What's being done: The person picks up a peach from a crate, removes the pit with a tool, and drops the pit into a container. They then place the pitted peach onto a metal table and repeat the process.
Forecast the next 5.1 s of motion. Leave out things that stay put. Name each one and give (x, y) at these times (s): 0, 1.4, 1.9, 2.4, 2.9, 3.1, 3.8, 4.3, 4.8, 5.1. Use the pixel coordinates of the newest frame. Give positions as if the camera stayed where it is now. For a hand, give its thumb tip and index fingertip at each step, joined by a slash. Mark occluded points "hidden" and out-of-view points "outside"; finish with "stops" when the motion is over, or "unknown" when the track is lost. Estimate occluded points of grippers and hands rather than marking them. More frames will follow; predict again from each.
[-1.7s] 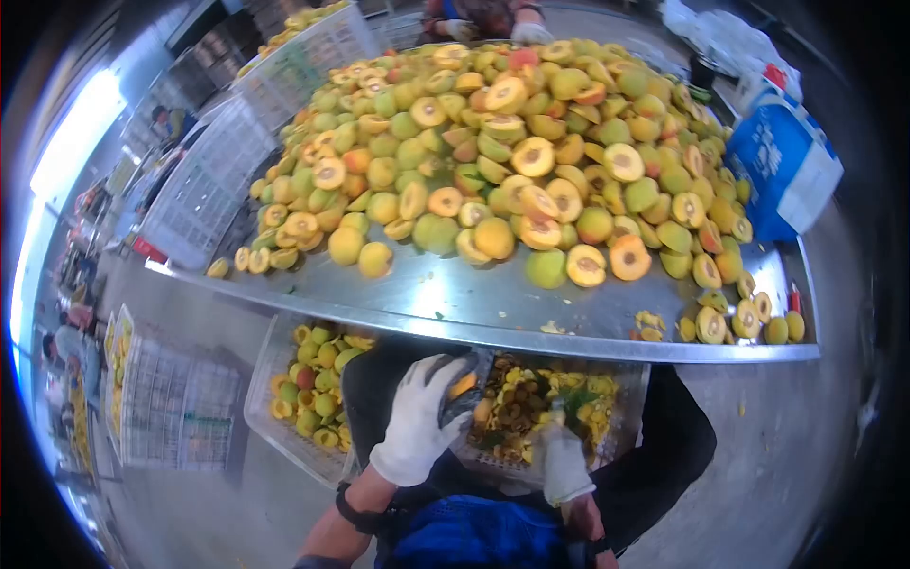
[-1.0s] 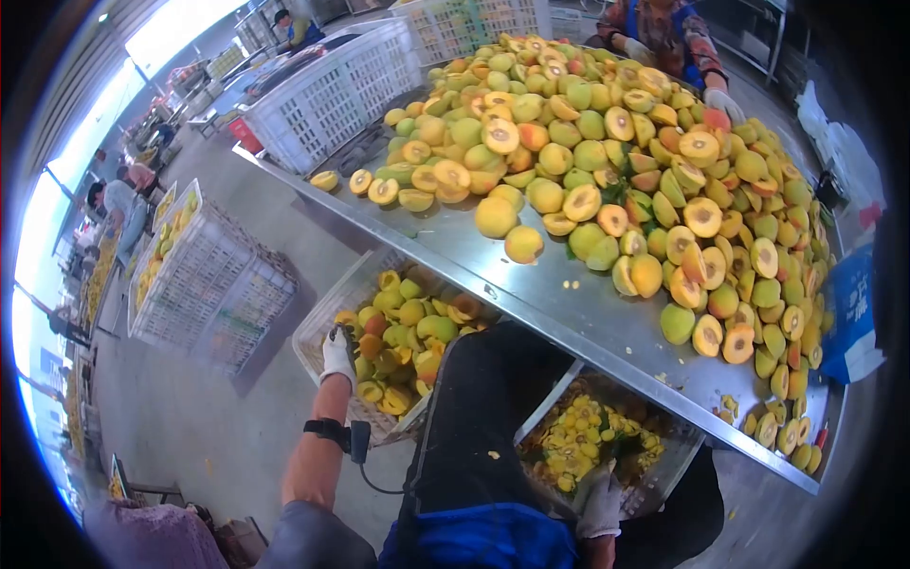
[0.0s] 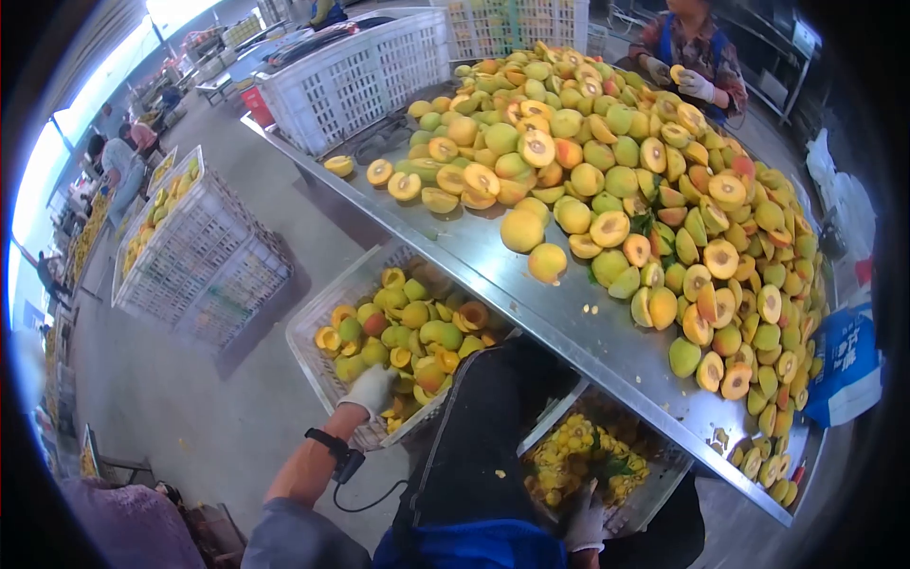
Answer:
metal pitting tool: (591, 488) (582, 480) (581, 479) (591, 476) (603, 471) (609, 469) (599, 468) (607, 475) (606, 472) (599, 473)
yellow peach half: (547, 262) (547, 262) (547, 262) (561, 299) (577, 353) (579, 412) (603, 449) (616, 449) (604, 443) (614, 449)
left hand: (388, 391)/(395, 376) (388, 390)/(396, 365) (371, 343)/(369, 322) (560, 283)/(564, 253) (579, 374)/(587, 328) (575, 392)/(587, 389) (606, 437)/(613, 433) (636, 465)/(638, 447) (620, 450)/(626, 436) (633, 456)/(634, 442)
right hand: (579, 494)/(583, 488) (570, 484)/(572, 478) (575, 475)/(563, 481) (584, 482)/(567, 488) (590, 476)/(587, 463) (590, 488)/(583, 482) (571, 490)/(582, 475) (594, 493)/(581, 485) (596, 486)/(582, 484) (587, 488)/(568, 494)

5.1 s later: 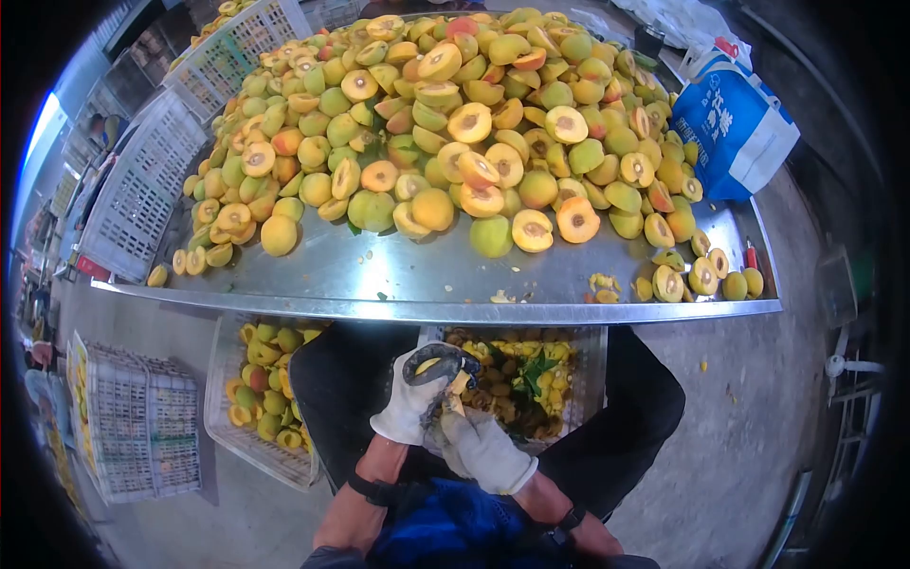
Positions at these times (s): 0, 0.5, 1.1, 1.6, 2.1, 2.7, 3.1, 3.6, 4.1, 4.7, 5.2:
metal pitting tool: (454, 401) (450, 412) (481, 419) (492, 392) (448, 379) (447, 389) (452, 399) (457, 397) (454, 411) (503, 393) (489, 384)
yellow peach half: (444, 373) (457, 388) (415, 381) hidden hidden hidden hidden hidden hidden hidden hidden
yellow peach half: (279, 235) (279, 235) (279, 235) (280, 230) (365, 331) (439, 362) (442, 369) (459, 370) (471, 388) (424, 370) hidden
left hand: (453, 372)/(459, 355) (459, 382)/(473, 365) (355, 343)/(417, 342) (279, 243)/(258, 215) (306, 310)/(353, 292) (430, 360)/(435, 337) (453, 378)/(458, 342) (464, 367)/(475, 339) (468, 381)/(487, 363) (364, 338)/(425, 329) (362, 267)/(346, 218)
right hand: (448, 422)/(437, 436) (458, 419)/(452, 449) (482, 429)/(471, 452) (490, 405)/(485, 420) (443, 413)/(442, 399) (440, 412)/(438, 402) (452, 419)/(446, 441) (467, 412)/(454, 445) (465, 424)/(454, 453) (514, 411)/(504, 434) (490, 402)/(481, 418)

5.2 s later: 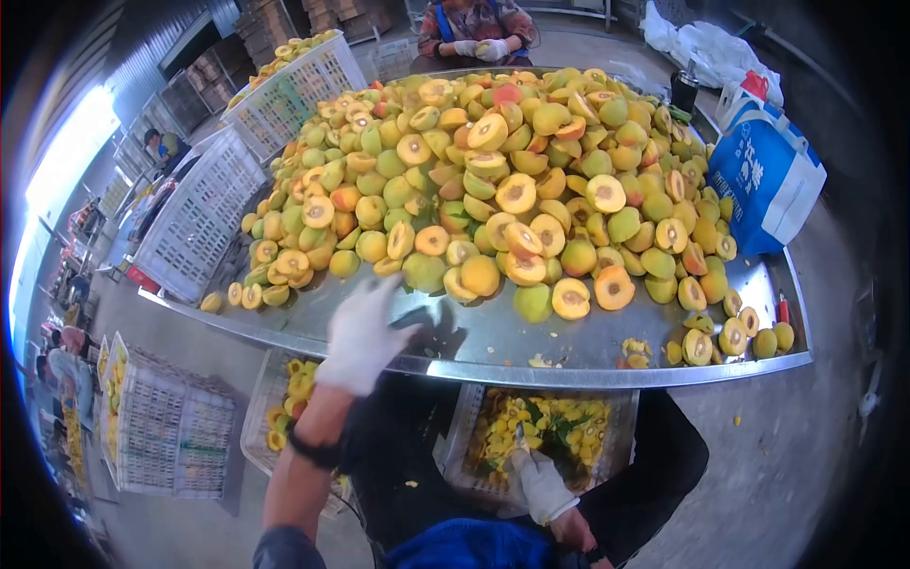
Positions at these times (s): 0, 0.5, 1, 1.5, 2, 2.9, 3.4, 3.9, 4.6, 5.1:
metal pitting tool: (520, 438) (545, 426) (521, 431) (500, 446) (483, 454) (457, 482) hidden hidden (480, 479) (484, 479)
yellow-green peach half: (458, 286) (458, 337) (487, 434) (483, 435) (473, 433) (469, 440) (458, 455) (447, 469) (496, 456) (492, 454)
left hand: (413, 328)/(400, 283) (455, 368)/(455, 319) (460, 439)/(483, 394) (465, 432)/(470, 412) (449, 420)/(464, 413) (442, 433)/(456, 419) (469, 471)/(477, 454) (457, 484)/(470, 469) (472, 428)/(502, 437) (464, 432)/(503, 438)
right hand: (519, 455)/(510, 468) (537, 437)/(522, 449) (498, 457)/(491, 455) (492, 471)/(495, 463) (480, 475)/(482, 470) (446, 491)/(448, 502) (440, 516)/(443, 526) (452, 509)/(445, 529) (482, 489)/(477, 516) (495, 488)/(486, 513)

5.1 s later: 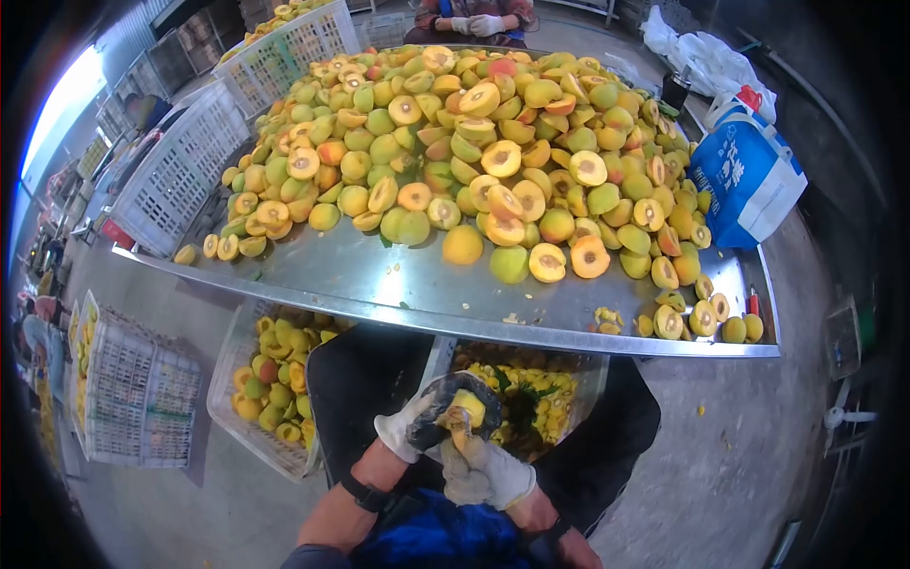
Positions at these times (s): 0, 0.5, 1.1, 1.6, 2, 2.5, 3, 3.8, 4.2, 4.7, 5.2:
metal pitting tool: (459, 431) (468, 427) (515, 395) (517, 397) (515, 350) (551, 385) (530, 364) (486, 400) (478, 406) (483, 408) (485, 407)
yellow-green peach half: (466, 408) (477, 409) (319, 354) hidden hidden hidden hidden hidden hidden hidden hidden
orange peach half: (462, 246) (462, 246) (462, 246) (471, 242) (534, 307) (528, 296) (487, 362) (484, 381) (481, 386) (478, 381) (497, 389)
left hand: (441, 380)/(478, 392) (454, 373)/(488, 390) (331, 356)/(321, 330) (476, 262)/(475, 220) (486, 310)/(506, 266) (547, 312)/(531, 276) (478, 336)/(498, 330) (479, 349)/(493, 363) (492, 366)/(495, 368) (494, 389)/(502, 368) (500, 374)/(515, 374)
right hand: (472, 440)/(461, 469) (473, 442)/(462, 465) (510, 407)/(496, 422) (511, 408)/(502, 423) (509, 368)/(495, 382) (541, 400)/(527, 411) (512, 385)/(502, 383) (476, 423)/(480, 415) (472, 427)/(465, 425) (476, 423)/(461, 426) (485, 421)/(472, 443)

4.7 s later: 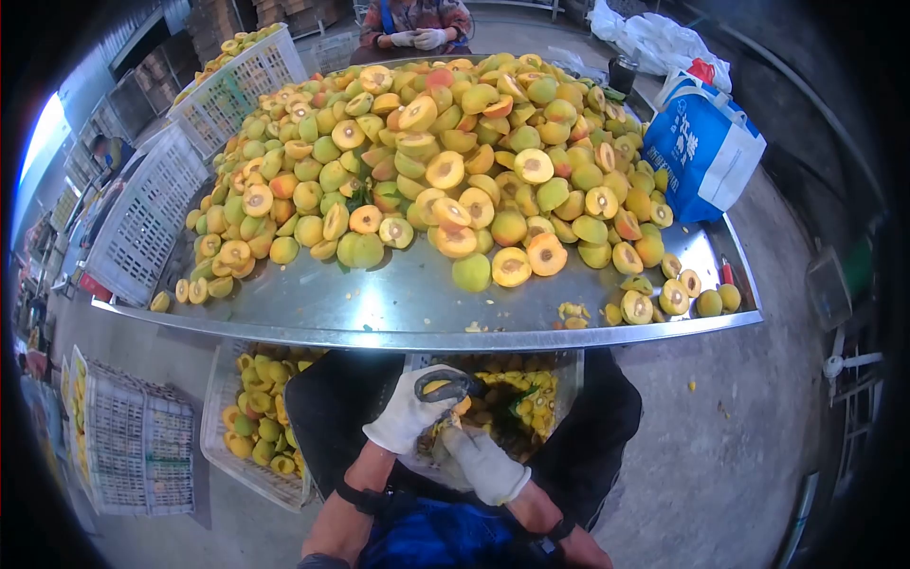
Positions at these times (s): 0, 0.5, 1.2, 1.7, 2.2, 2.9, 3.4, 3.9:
metal pitting tool: (455, 418) (456, 418) (494, 407) (487, 415) (450, 403) (442, 413) (443, 415) (446, 422)
orange peach half: (448, 393) (467, 398) (301, 373) hidden hidden hidden hidden hidden
green peach half: (367, 250) (367, 250) (367, 250) (379, 302) (399, 371) (438, 392) (436, 398) (444, 395)
left hand: (460, 399)/(466, 378) (462, 384)/(480, 382) (315, 380)/(300, 350) (370, 272)/(374, 233) (356, 343)/(411, 345) (427, 382)/(440, 373) (439, 389)/(455, 377) (434, 394)/(451, 374)
right hand: (449, 434)/(437, 438) (458, 431)/(449, 454) (491, 425)/(482, 440) (482, 427)/(480, 440) (446, 425)/(445, 419) (435, 432)/(436, 429) (445, 434)/(440, 438) (445, 441)/(438, 466)

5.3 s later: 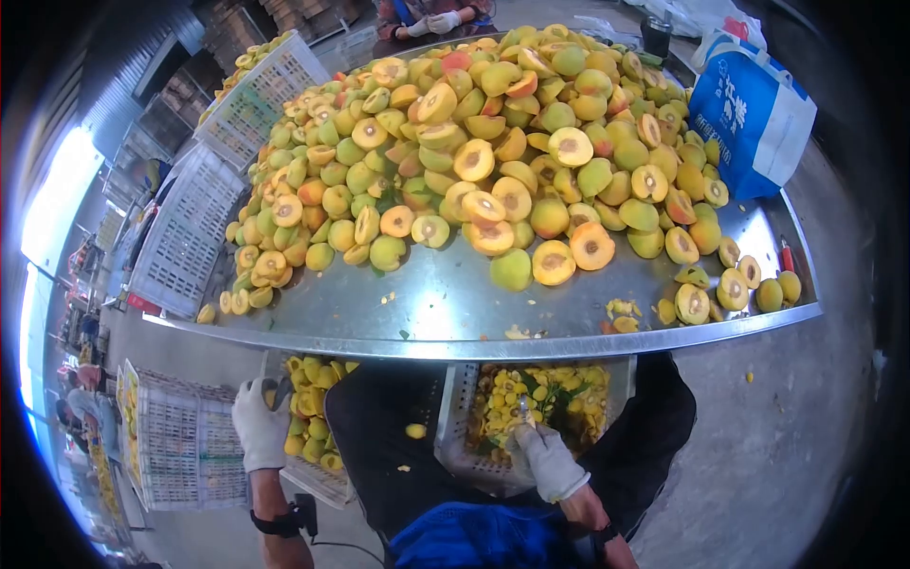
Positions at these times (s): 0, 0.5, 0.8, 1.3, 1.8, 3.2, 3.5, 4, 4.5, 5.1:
metal pitting tool: (526, 414) (508, 419) (512, 421) (480, 413) (474, 424) (480, 436) (497, 441) (525, 416) (550, 422) (504, 409)
green peach half: (387, 253) (394, 264) (398, 270) (419, 363) (464, 403) (489, 410) (435, 399) hidden hidden hidden
green peach half: (510, 269) (510, 269) (510, 269) (510, 269) (510, 269) (510, 269) (510, 269) (510, 269) (477, 293) (489, 390)
left hand: (284, 400)/(270, 381) (402, 270)/(390, 237) (402, 292)/(393, 253) (391, 342)/(411, 327) (446, 406)/(460, 375) (456, 385)/(488, 380) (368, 373)/(429, 364) (474, 315)/(478, 262) (488, 295)/(478, 263) (444, 374)/(497, 364)
right hand: (522, 428)/(512, 442) (506, 435)/(504, 444) (508, 439)/(502, 449) (474, 434)/(475, 432) (468, 445)/(468, 437) (477, 458)/(475, 484) (501, 462)/(492, 474) (524, 432)/(523, 442) (539, 437)/(531, 444) (501, 437)/(505, 422)

